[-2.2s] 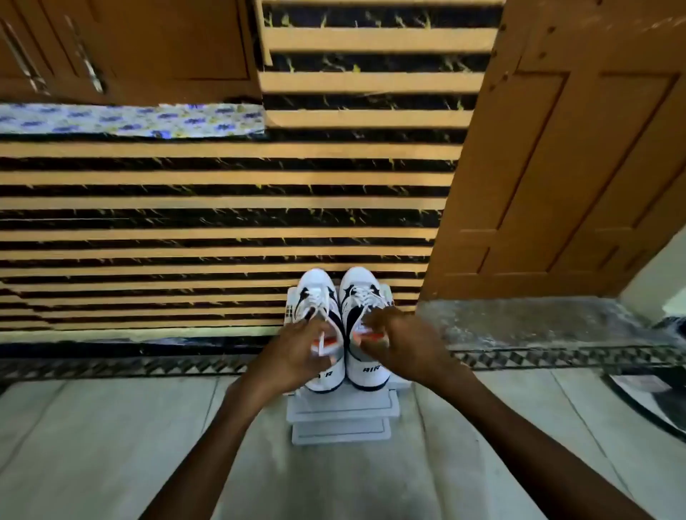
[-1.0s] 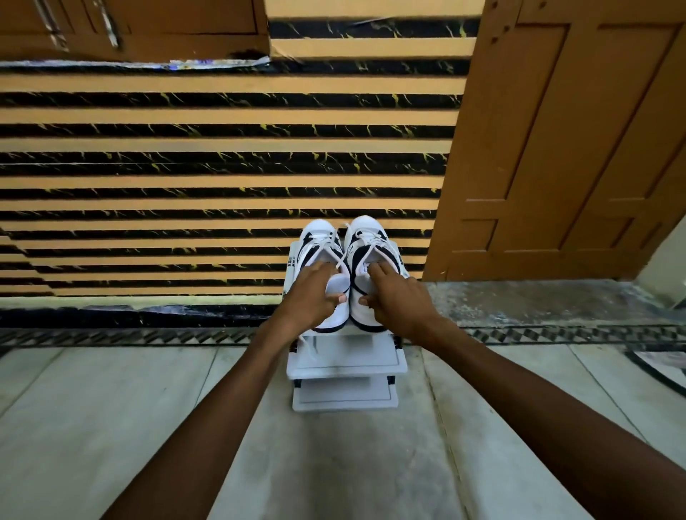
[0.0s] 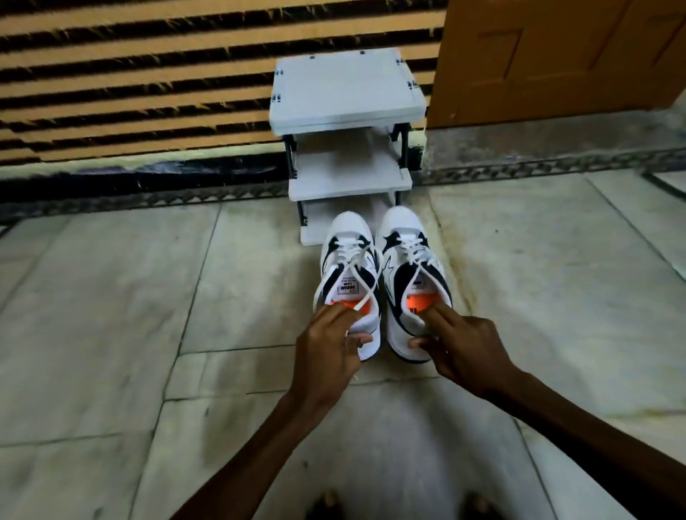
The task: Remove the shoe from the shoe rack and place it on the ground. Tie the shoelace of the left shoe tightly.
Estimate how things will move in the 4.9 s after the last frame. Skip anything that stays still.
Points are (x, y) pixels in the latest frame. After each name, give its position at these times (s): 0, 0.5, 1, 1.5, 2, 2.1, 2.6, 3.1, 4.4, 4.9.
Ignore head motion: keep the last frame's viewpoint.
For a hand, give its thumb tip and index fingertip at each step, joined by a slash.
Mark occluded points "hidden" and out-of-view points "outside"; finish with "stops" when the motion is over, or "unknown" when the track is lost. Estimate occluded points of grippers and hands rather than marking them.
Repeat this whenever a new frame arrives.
white and black sneaker: (413, 281) (393, 290) stops
left hand: (358, 336)/(364, 323) (371, 334)/(362, 315) (329, 248)/(328, 231) (329, 275)/(320, 264) (329, 291)/(334, 281) (340, 301)/(335, 287) (325, 285)/(316, 274) (327, 286)/(316, 278) (322, 264)/(330, 281) (318, 271)/(325, 269)
right hand: (415, 336)/(427, 324) (391, 341)/(395, 320) (380, 320)/(390, 314) (380, 299)/(390, 298) (366, 285)/(370, 285) (355, 285)/(363, 277) (359, 284)/(365, 280) (358, 285)/(368, 288) (352, 303)/(362, 293) (366, 299)/(375, 291)

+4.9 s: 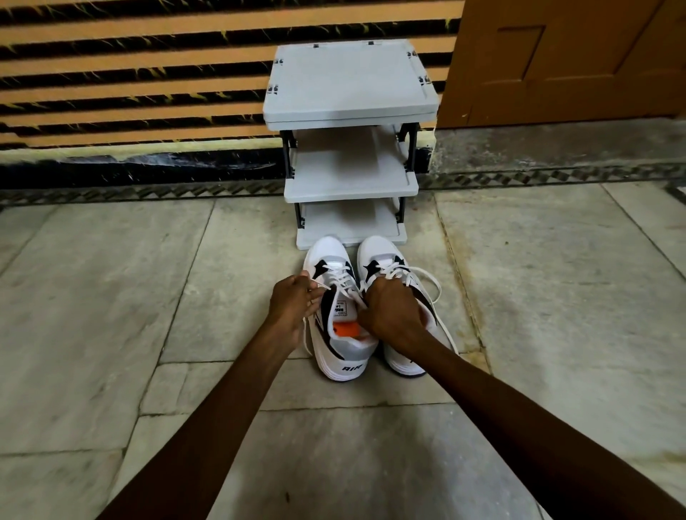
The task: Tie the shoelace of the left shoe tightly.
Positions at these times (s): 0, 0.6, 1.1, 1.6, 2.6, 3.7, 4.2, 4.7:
white and black sneaker: (337, 308) (328, 312) (327, 314) (324, 316) (330, 316) (323, 320) (324, 320) (329, 323)
left hand: (311, 282)/(318, 281) (326, 300)/(306, 285) (322, 307)/(323, 292) (299, 270)/(318, 264) (332, 302)/(315, 301) (316, 236)/(324, 241) (324, 286)/(319, 279) (334, 291)/(332, 297)
right hand: (362, 316)/(373, 307) (350, 303)/(342, 289) (359, 276)/(364, 277) (333, 245)/(337, 267) (363, 277)/(363, 271) (304, 287)/(320, 300) (332, 266)/(335, 280) (340, 279)/(338, 275)

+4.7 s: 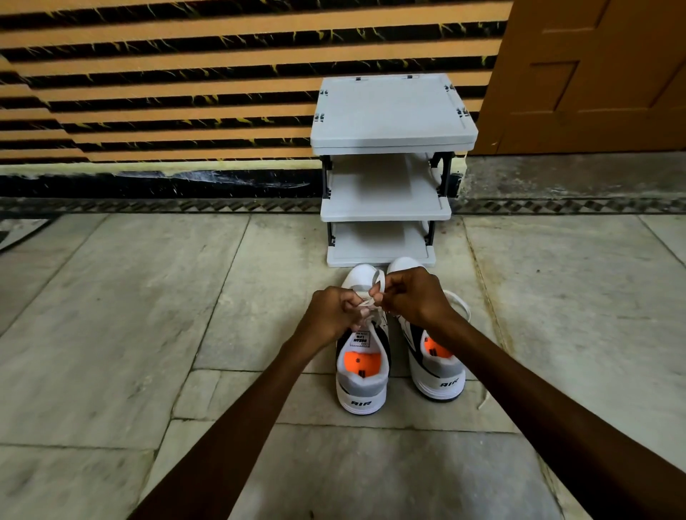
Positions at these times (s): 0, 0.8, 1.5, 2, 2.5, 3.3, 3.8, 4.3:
left hand: (368, 309)/(365, 314) (371, 314)/(356, 310) (320, 299)/(308, 287) (347, 310)/(343, 313) (357, 313)/(344, 326) (342, 313)/(335, 316) (348, 299)/(355, 307) (355, 281)/(360, 284)
right hand: (375, 298)/(373, 294) (382, 304)/(379, 301) (383, 296)/(385, 308) (394, 303)/(396, 285) (378, 327)/(379, 323) (389, 327)/(391, 318) (375, 297)/(372, 309) (374, 276)/(367, 280)

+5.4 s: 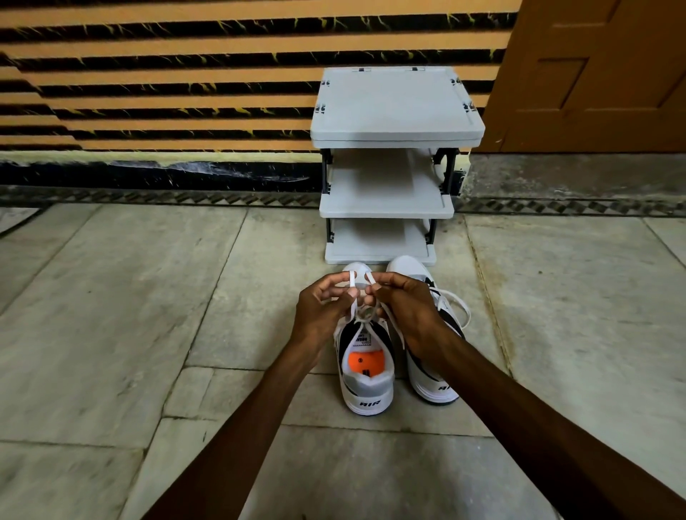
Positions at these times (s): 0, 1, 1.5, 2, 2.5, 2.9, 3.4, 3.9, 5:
left hand: (355, 290)/(351, 274) (345, 306)/(365, 290) (350, 314)/(370, 288) (351, 315)/(360, 283) (351, 307)/(364, 294) (354, 301)/(363, 303) (325, 308)/(325, 313) (328, 294)/(327, 304) (333, 283)/(342, 294)
right hand: (373, 290)/(364, 281) (385, 306)/(374, 299) (364, 306)/(368, 291) (360, 316)/(376, 283) (372, 322)/(356, 297) (368, 323)/(360, 309) (387, 326)/(381, 324) (369, 316)/(368, 316) (373, 291)/(365, 310)

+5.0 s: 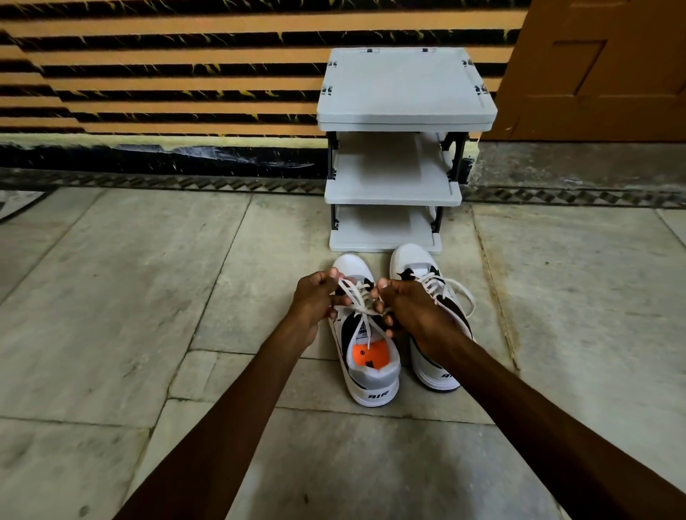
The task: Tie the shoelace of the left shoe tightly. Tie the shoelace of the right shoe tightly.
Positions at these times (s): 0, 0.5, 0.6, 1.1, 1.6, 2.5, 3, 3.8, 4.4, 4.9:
white and black sneaker: (364, 330) (365, 329) (365, 330) (360, 336) (359, 335) (358, 335) (351, 328) (343, 303) stops
white and black sneaker: (429, 317) (429, 317) (429, 317) (429, 317) (429, 317) (429, 317) (429, 317) (429, 312) (432, 336) (431, 339)
left hand: (338, 270)/(346, 280) (347, 281)/(342, 289) (353, 282)/(349, 282) (341, 305)/(338, 296) (345, 310)/(341, 292) (343, 297)/(336, 304) (344, 296)/(338, 299) (391, 276)/(395, 273) (440, 339)/(421, 314) (425, 333)/(428, 323)
right hand: (378, 278)/(369, 297) (380, 288)/(377, 313) (381, 291)/(379, 316) (375, 300)/(378, 327) (381, 301)/(384, 328) (375, 317)/(376, 306) (361, 319)/(366, 322) (436, 288)/(434, 282) (446, 347)/(450, 330) (429, 310)/(430, 313)

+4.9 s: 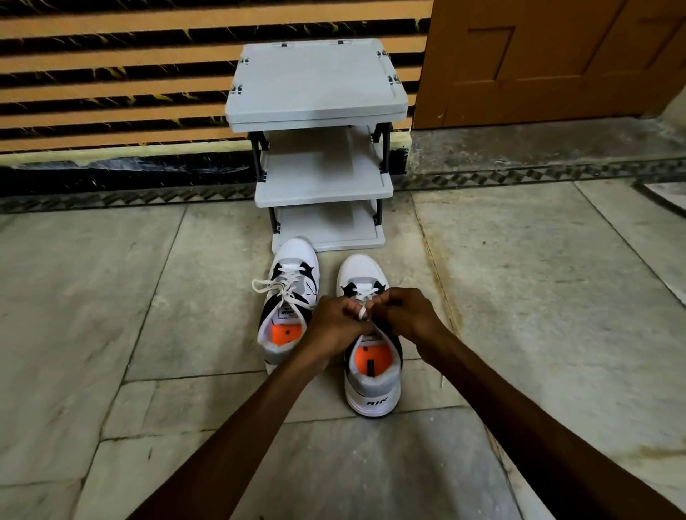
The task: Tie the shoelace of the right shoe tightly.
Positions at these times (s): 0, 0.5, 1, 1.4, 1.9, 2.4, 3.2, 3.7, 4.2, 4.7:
left hand: (367, 330)/(368, 319) (364, 265)/(362, 266) (361, 288)/(363, 287) (380, 318)/(367, 309) (389, 309)/(369, 293) (373, 296)/(377, 286) (370, 278)/(366, 292) (356, 274)/(338, 274) (331, 305)/(327, 296) (361, 316)/(355, 313)
right hand: (368, 306)/(368, 309) (363, 301)/(361, 307) (374, 279)/(379, 295) (376, 287)/(374, 289) (379, 296)/(375, 283) (379, 298)/(376, 286) (379, 285)/(379, 300) (389, 288)/(390, 298) (416, 309)/(431, 313) (378, 318)/(374, 316)

